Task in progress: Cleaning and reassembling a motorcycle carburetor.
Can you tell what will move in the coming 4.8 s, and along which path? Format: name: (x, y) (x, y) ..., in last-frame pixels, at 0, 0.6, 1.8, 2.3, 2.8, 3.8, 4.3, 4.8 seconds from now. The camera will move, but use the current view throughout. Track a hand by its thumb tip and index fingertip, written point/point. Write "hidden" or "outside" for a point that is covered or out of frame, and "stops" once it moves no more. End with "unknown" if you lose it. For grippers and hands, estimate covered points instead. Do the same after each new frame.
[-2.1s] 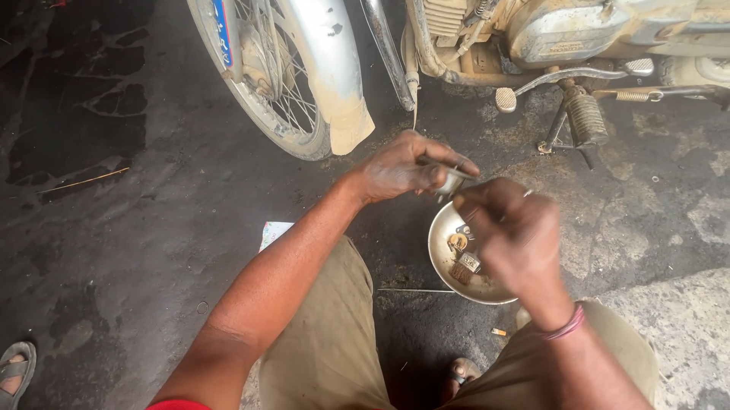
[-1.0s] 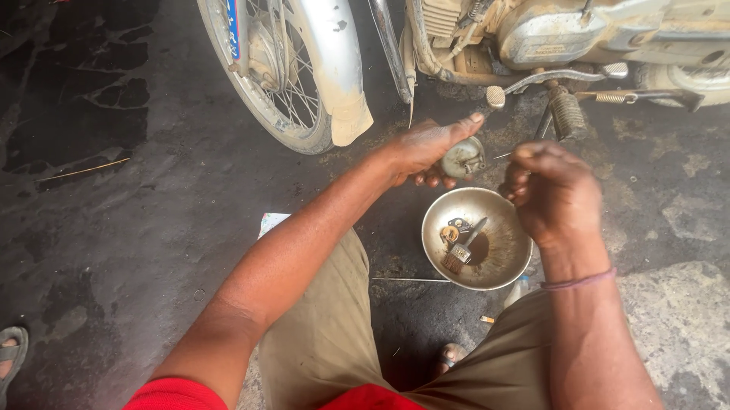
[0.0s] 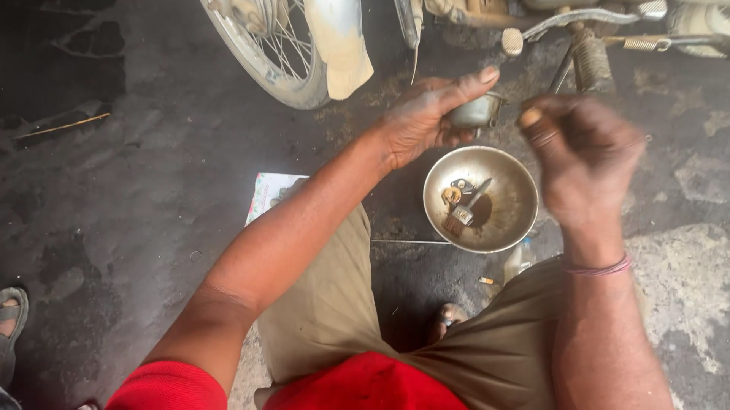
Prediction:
grey metal carburetor float bowl: (474, 112) (458, 109) (424, 108) (423, 110) (442, 120) (443, 125) (447, 133) (445, 136)
left hand: (478, 78)/(487, 109) (449, 87)/(474, 106) (431, 70)/(442, 98) (428, 77)/(448, 89) (444, 71)/(461, 115) (441, 73)/(462, 118) (448, 81)/(463, 131) (454, 83)/(461, 136)
right hand: (533, 118)/(532, 120) (545, 122)/(541, 126) (464, 221)/(465, 226) (463, 170)/(465, 167) (473, 147)/(473, 150) (458, 139)/(459, 133) (457, 147)/(457, 142) (449, 172)/(446, 138)

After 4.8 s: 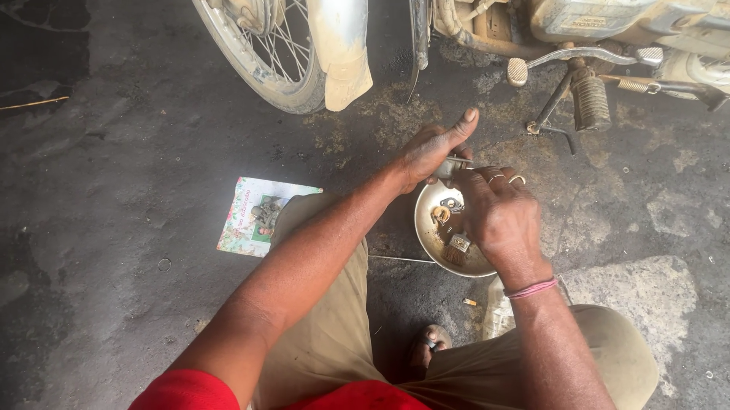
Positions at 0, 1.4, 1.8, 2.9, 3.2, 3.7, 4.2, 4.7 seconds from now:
grey metal carburetor float bowl: (449, 167) (452, 178) (456, 170) (463, 174) (461, 145) (491, 173) (506, 171) (493, 158)
left hand: (467, 118)/(463, 167) (486, 135)/(466, 180) (469, 115)/(473, 165) (489, 154)/(481, 166) (481, 123)/(492, 133) (515, 150)/(525, 159) (519, 168)/(533, 170) (511, 153)/(528, 150)
right hand: (453, 207)/(456, 175) (462, 203)/(461, 184) (464, 188)/(473, 171) (487, 181)/(489, 177) (573, 175)/(562, 138) (589, 145)/(612, 107) (563, 149)/(579, 103) (551, 144)/(527, 142)

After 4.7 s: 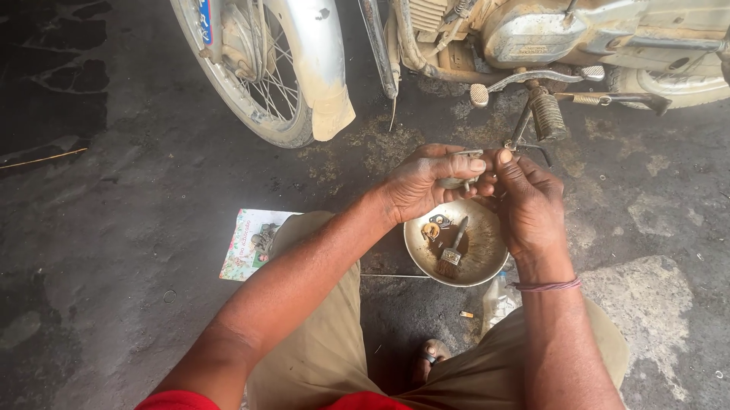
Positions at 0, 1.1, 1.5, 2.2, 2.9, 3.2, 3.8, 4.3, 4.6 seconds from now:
grey metal carburetor float bowl: (460, 171) (452, 167) (490, 133) (492, 142) (491, 133) (493, 147) (481, 140) (442, 157) (440, 158)
thin cleaning stick: hidden (510, 155) (505, 160) (496, 168) (510, 162) (509, 163) (507, 166) (497, 184) (501, 177)
left hand: (472, 164)/(490, 163) (465, 148)/(475, 150) (500, 142)/(504, 115) (504, 155)/(508, 125) (510, 146)/(509, 121) (512, 149)/(517, 127) (500, 108)/(504, 121) (451, 91)/(471, 135) (451, 93)/(472, 140)
right hand: (505, 155)/(488, 156) (509, 171)/(516, 159) (493, 168)/(495, 151) (498, 168)/(495, 164) (511, 168)/(514, 165) (506, 171)/(512, 170) (521, 171)/(521, 169) (512, 196)/(517, 189) (512, 193)/(518, 186)

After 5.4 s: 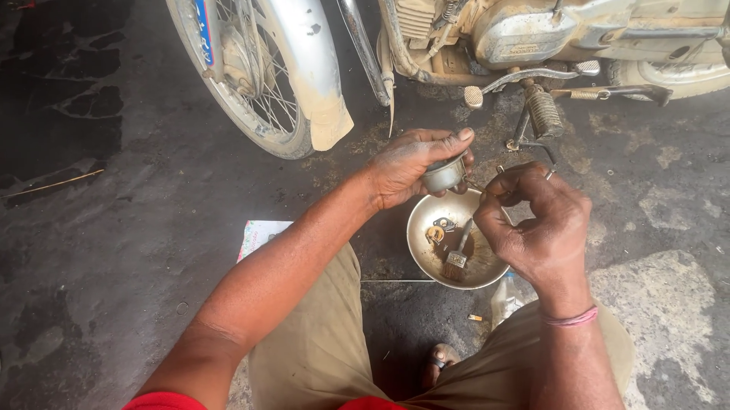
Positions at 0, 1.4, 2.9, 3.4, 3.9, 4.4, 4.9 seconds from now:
grey metal carburetor float bowl: (444, 173) (397, 155) (452, 154) (465, 155) (463, 161) (462, 165) (463, 169)
thin cleaning stick: (478, 188) hidden (478, 171) (490, 172) (489, 177) stops
left hand: (465, 132)/(469, 159) (407, 173)/(427, 149) (475, 122)/(481, 137) (476, 121)/(495, 128) (471, 123)/(487, 134) (473, 124)/(489, 145) (477, 126)/(491, 144)
right hand: (489, 199)/(492, 194) (461, 199)/(469, 184) (489, 175)/(504, 172) (493, 174)/(505, 176) (507, 168)/(527, 174) (510, 173)/(527, 176) (501, 178)/(516, 183)

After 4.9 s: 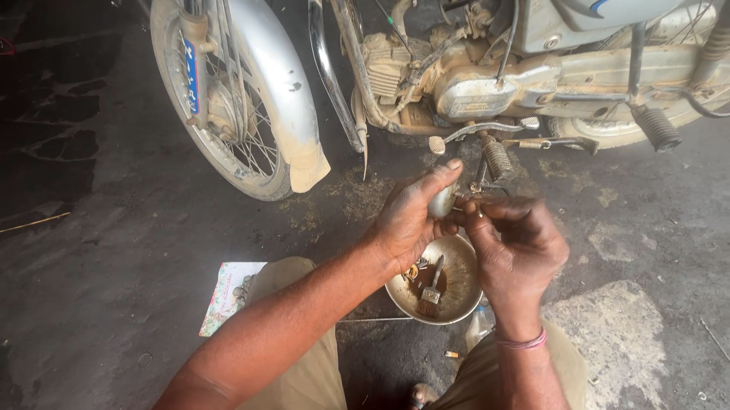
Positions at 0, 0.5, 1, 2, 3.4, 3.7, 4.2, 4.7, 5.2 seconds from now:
grey metal carburetor float bowl: (441, 200) (448, 204) (443, 203) (443, 213) (431, 218) (428, 220) (432, 224) (433, 220) (427, 217)
thin cleaning stick: (462, 210) hidden hidden (470, 236) (479, 217) (473, 218) (464, 218) (457, 224) hidden
left hand: (451, 164)/(464, 179) (450, 166)/(458, 182) (439, 168)/(456, 180) (450, 177)/(456, 193) (427, 185)/(447, 196) (425, 182)/(451, 183) (436, 187)/(462, 197) (441, 183)/(458, 198) (438, 185)/(447, 190)
right hand: (474, 207)/(487, 210) (458, 213)/(472, 223) (470, 214)/(493, 225) (462, 223)/(487, 234) (476, 224)/(473, 206) (474, 234)/(475, 214) (470, 230)/(472, 209) (461, 225)/(464, 219) (465, 237)/(462, 225)

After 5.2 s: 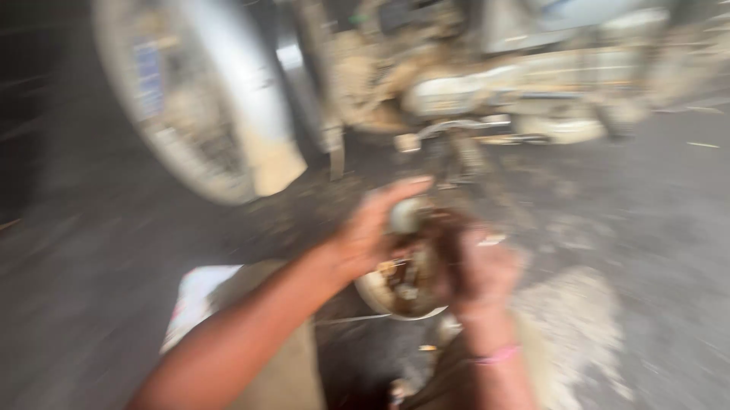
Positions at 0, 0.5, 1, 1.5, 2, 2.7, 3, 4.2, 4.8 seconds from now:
grey metal carburetor float bowl: (407, 215) (393, 227) (405, 236) (413, 215) (410, 218) (412, 224) (411, 239) (411, 218) (415, 220)
left hand: (418, 182)/(427, 187) (418, 194)/(413, 221) (438, 211)/(443, 234) (419, 174)/(440, 197) (428, 182)/(435, 206) (433, 188)/(441, 211) (438, 208)/(438, 239) (423, 182)/(430, 208) (427, 180)/(435, 205)
right hand: (446, 235)/(443, 223) (443, 268)/(436, 229) (447, 260)/(448, 238) (456, 226)/(455, 220) (446, 224)/(442, 222) (451, 226)/(442, 222) (439, 247)/(438, 235) (444, 231)/(447, 226) (446, 233)/(449, 225)

